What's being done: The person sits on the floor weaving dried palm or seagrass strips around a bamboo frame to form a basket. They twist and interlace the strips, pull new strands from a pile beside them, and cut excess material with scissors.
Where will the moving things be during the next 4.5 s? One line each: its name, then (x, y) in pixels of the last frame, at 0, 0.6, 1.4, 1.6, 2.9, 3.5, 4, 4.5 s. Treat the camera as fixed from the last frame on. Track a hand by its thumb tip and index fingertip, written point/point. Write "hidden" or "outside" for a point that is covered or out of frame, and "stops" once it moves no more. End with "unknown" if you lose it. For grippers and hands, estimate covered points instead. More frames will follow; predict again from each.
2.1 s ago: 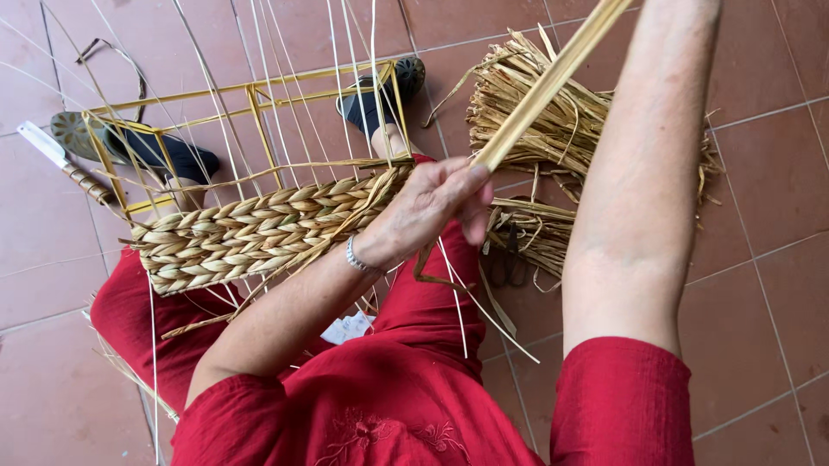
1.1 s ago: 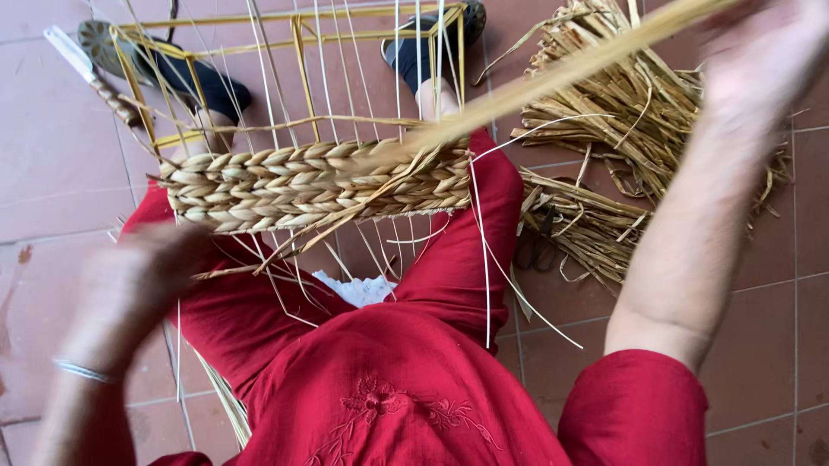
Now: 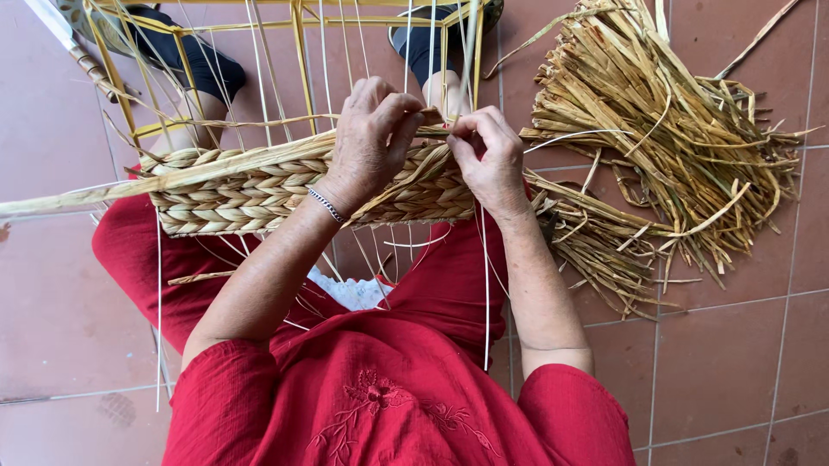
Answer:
long flat dried seagrass strip: (220, 168) (268, 147) (273, 150) (274, 150) (266, 185) (256, 180) (315, 189) (267, 197)
left hand: (417, 119)/(414, 106) (447, 138)/(441, 128) (437, 148)/(439, 134) (423, 175)/(420, 150) (372, 116)/(392, 125) (363, 141)/(368, 130) (306, 175)/(283, 172) (351, 188)/(352, 172)
right hand: (452, 137)/(458, 129) (462, 152)/(466, 148) (452, 124)/(461, 115) (451, 122)/(458, 99) (437, 125)/(434, 113) (428, 130)/(432, 128) (431, 116)/(437, 117) (427, 119)/(417, 105)

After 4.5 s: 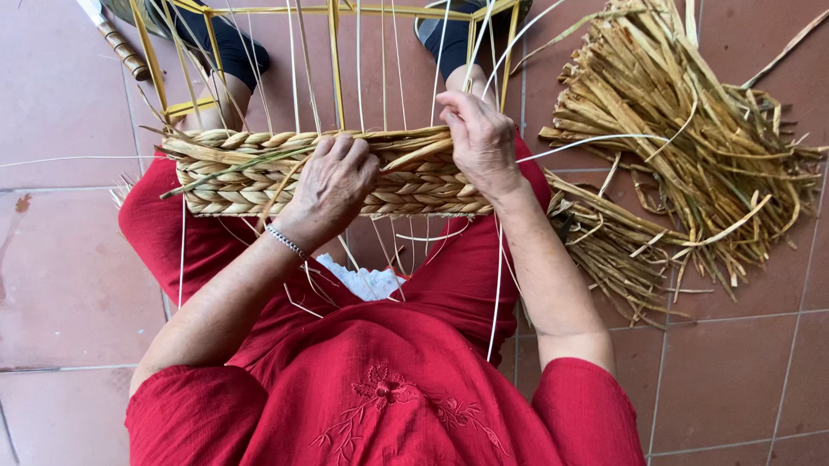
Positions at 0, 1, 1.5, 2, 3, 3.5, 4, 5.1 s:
long flat dried seagrass strip: (288, 181) (296, 78) (294, 65) (263, 118) (286, 146) (286, 138) (279, 141) (268, 182)
left hand: (371, 178)/(373, 161) (411, 133)/(418, 112) (386, 108)/(406, 121) (365, 132)/(355, 116) (377, 167)/(373, 160) (354, 161)/(343, 156) (393, 141)/(397, 127) (361, 156)/(362, 138)
right hand: (451, 112)/(442, 98) (451, 118)/(451, 112) (444, 114)/(449, 109) (434, 116)/(440, 119) (482, 127)/(508, 88) (429, 151)/(416, 120) (430, 125)/(430, 115) (412, 117)/(416, 119)

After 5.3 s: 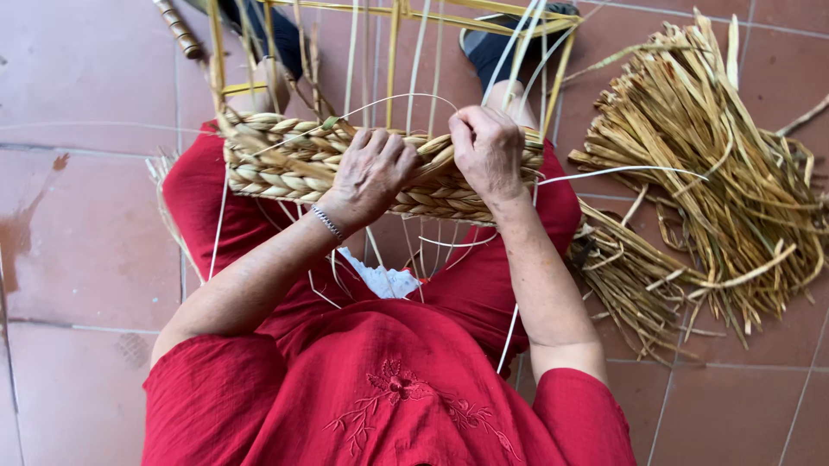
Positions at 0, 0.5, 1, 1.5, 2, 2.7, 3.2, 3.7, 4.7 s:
long flat dried seagrass strip: (308, 168) (319, 162) (305, 164) (331, 193) (245, 215) (317, 40) (313, 40) (282, 117) (313, 129)
left hand: (406, 169)/(408, 153) (412, 168)/(419, 142) (365, 156)/(367, 148) (259, 176)/(259, 185) (364, 215)/(370, 176) (421, 144)/(423, 117) (415, 142)/(426, 135) (367, 144)/(362, 138) (374, 163)/(373, 148)
right hand: (454, 116)/(455, 109) (501, 48)/(502, 57) (469, 128)/(474, 112) (459, 115)/(462, 116) (452, 113)/(448, 102) (452, 132)/(453, 123) (450, 125)/(447, 116) (435, 124)/(441, 127) (421, 156)/(413, 129)

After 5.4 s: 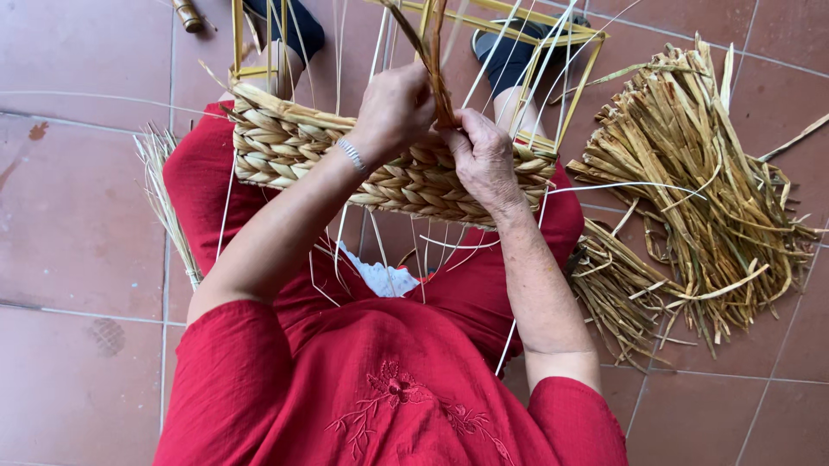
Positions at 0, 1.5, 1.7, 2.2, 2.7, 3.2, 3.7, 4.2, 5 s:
partly woven basket on yellow frame: (392, 140) (367, 148) (371, 146) (395, 137) (372, 141) stops
black metal scissors: hidden (558, 274) (558, 274) (561, 269) (615, 286) (556, 203) (543, 202) (549, 193) (531, 187)
left hand: (436, 93)/(424, 94) (240, 107)/(223, 108) (249, 130)/(245, 131) (441, 161)/(452, 155) (506, 168)/(510, 172) (499, 158)/(503, 166) (525, 155)/(525, 154) (459, 141)/(468, 134) (466, 148)/(474, 134)
right hand: (446, 127)/(444, 119) (617, 238)/(619, 235) (553, 279)/(562, 277) (535, 283)/(555, 276) (581, 292)/(611, 261) (525, 221)/(543, 177) (517, 214)/(537, 175) (529, 223)/(550, 175) (513, 210)/(530, 165)

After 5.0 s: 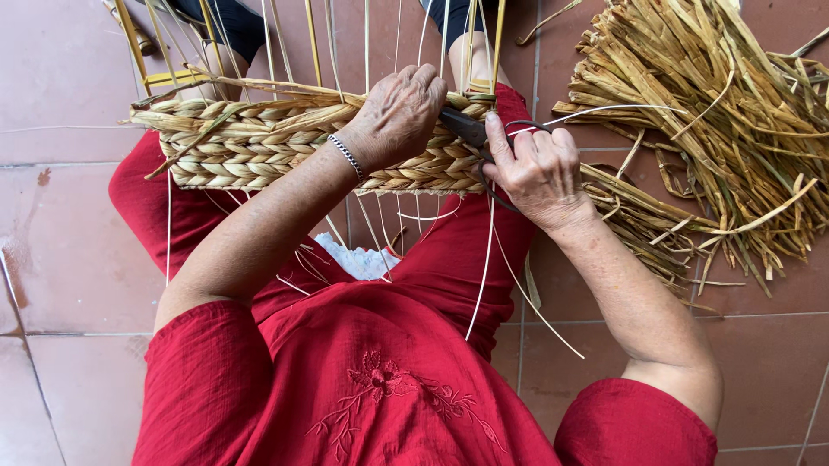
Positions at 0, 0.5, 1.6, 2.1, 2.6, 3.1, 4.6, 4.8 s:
partly woven basket on yellow frame: (324, 119) (325, 119) (334, 122) (356, 121) (360, 121) (367, 128) (374, 117) (375, 116)
long flat dried seagrass strip: hidden hidden hidden hidden hidden (241, 179) (239, 3) outside
black metal scissors: (484, 137) (479, 136) (621, 200) hidden hidden hidden hidden hidden
left hand: (426, 112)/(430, 94) (432, 112)/(433, 95) (231, 155)/(224, 146) (223, 130)/(215, 113) (309, 131)/(298, 121) (150, 167)/(131, 144) (357, 52)/(360, 28) (357, 46)/(358, 21)
right hand: (487, 168)/(489, 115) (481, 168)/(488, 114) (597, 195)/(627, 186) (619, 212)/(620, 205) (380, 98)/(379, 81) (385, 88)/(389, 43) (373, 64)/(381, 52) (360, 84)/(378, 88)

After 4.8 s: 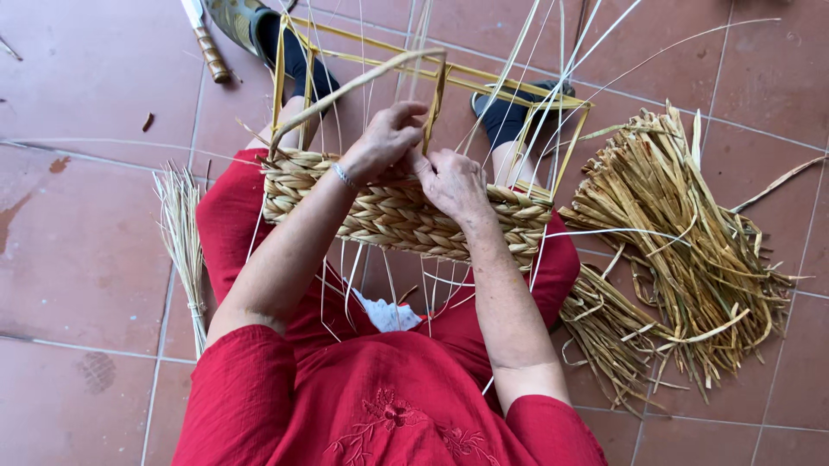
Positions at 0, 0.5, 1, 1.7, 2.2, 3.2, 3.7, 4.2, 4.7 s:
partly woven basket on yellow frame: (412, 184) (412, 190) (407, 189) (397, 197) (421, 197) (423, 196) (420, 197) (415, 195) (394, 202)
long flat dried seagrass strip: (369, 75) (450, 101) (372, 137) (282, 177) (318, 188) (293, 203) (256, 248) (354, 227) (320, 211)
left hand: (419, 128)/(423, 109) (346, 163)/(350, 169) (230, 129)/(232, 145) (211, 153)/(243, 150) (231, 185)/(233, 183) (385, 214)/(401, 195) (371, 164)/(383, 172) (361, 197)/(366, 181) (308, 177)/(314, 176)
right hand: (416, 159)/(428, 165) (430, 168)/(438, 151) (547, 184)/(550, 176) (549, 190)/(549, 180) (569, 185)/(590, 172) (416, 178)/(418, 168) (418, 170)/(418, 162) (404, 174)/(406, 173) (566, 190)/(569, 185)

